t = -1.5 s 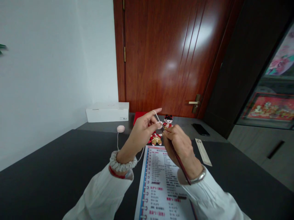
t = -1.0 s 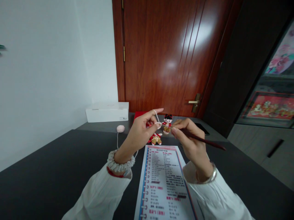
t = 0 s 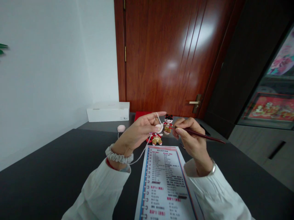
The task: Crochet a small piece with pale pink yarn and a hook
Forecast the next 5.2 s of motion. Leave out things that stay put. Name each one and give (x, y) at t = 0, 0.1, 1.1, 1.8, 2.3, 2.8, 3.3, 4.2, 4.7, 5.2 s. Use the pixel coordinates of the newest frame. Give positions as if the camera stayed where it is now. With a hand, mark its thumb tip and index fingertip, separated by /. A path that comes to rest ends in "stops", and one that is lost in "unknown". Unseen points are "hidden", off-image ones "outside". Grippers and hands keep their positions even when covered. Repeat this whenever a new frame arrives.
dark red crochet hook: (198, 134) (198, 133) (189, 140) (186, 133) (184, 135) (183, 125) (193, 130) (179, 145) (189, 131) (183, 122)
small pale pink crochet piece: (159, 128) (158, 130) (165, 128) (163, 126) (162, 124) (162, 127) (159, 126) (160, 119) (159, 119) (164, 124)
left hand: (163, 128)/(167, 113) (162, 130)/(167, 115) (171, 130)/(171, 114) (167, 127)/(167, 114) (167, 124)/(165, 109) (168, 126)/(161, 107) (164, 124)/(157, 106) (161, 117)/(155, 101) (162, 118)/(154, 100) (170, 123)/(160, 104)
right hand: (176, 129)/(179, 131) (177, 130)/(181, 132) (168, 130)/(171, 129) (166, 126)/(172, 126) (167, 125)/(169, 126) (169, 123)/(174, 126) (171, 127)/(178, 129) (165, 129)/(164, 132) (170, 122)/(175, 126) (172, 119)/(176, 124)

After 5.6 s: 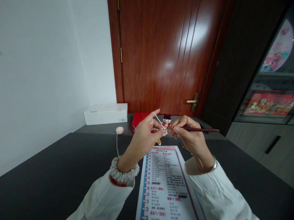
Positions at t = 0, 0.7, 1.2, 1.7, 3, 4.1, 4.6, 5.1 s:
dark red crochet hook: (192, 130) (195, 134) (187, 145) (192, 144) (192, 145) (193, 137) (195, 134) (206, 138)
small pale pink crochet piece: (164, 131) (162, 127) (163, 123) (164, 125) (162, 122) (167, 127) (166, 129) (163, 134)
left hand: (169, 130)/(160, 109) (166, 126)/(156, 108) (164, 120)/(157, 104) (165, 123)/(159, 106) (163, 120)/(159, 101) (171, 129)/(166, 106) (170, 129)/(166, 109) (169, 133)/(168, 115)
right hand: (174, 129)/(180, 131) (172, 129)/(178, 134) (169, 132)/(172, 136) (171, 135)/(173, 139) (171, 131)/(175, 135) (171, 128)/(175, 134) (176, 131)/(181, 134) (182, 136)/(189, 137)

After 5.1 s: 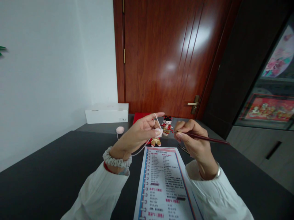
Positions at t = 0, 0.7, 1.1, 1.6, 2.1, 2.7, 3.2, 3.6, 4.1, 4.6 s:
dark red crochet hook: (199, 137) (187, 128) (193, 132) (185, 143) (178, 146) (182, 141) (193, 132) (191, 143) (196, 139) (184, 128)
small pale pink crochet piece: (159, 133) (162, 127) (159, 126) (159, 121) (163, 125) (163, 124) (159, 123) (158, 125) (158, 125) (162, 127)
left hand: (164, 132)/(166, 115) (165, 127)/(163, 111) (161, 124)/(160, 109) (161, 119)/(156, 104) (162, 123)/(159, 104) (165, 122)/(158, 104) (160, 121)/(160, 102) (160, 122)/(165, 106) (160, 122)/(164, 108) (165, 127)/(161, 106)
right hand: (177, 134)/(183, 136) (171, 125)/(176, 129) (172, 126)/(178, 130) (166, 130)/(169, 134) (164, 132)/(164, 136) (165, 129)/(167, 131) (171, 125)/(175, 131) (169, 132)/(172, 137) (171, 131)/(176, 136) (168, 124)/(173, 129)

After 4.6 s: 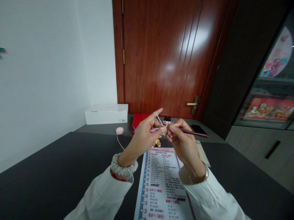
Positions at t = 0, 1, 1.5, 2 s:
dark red crochet hook: (186, 131) (188, 128) (192, 130) (196, 133)
left hand: (167, 129)/(162, 109) (165, 127)/(164, 111) (164, 127)/(162, 113) (164, 129)/(164, 115)
right hand: (170, 127)/(174, 132) (176, 125)/(182, 129) (177, 126)/(182, 131) (176, 130)/(181, 132)

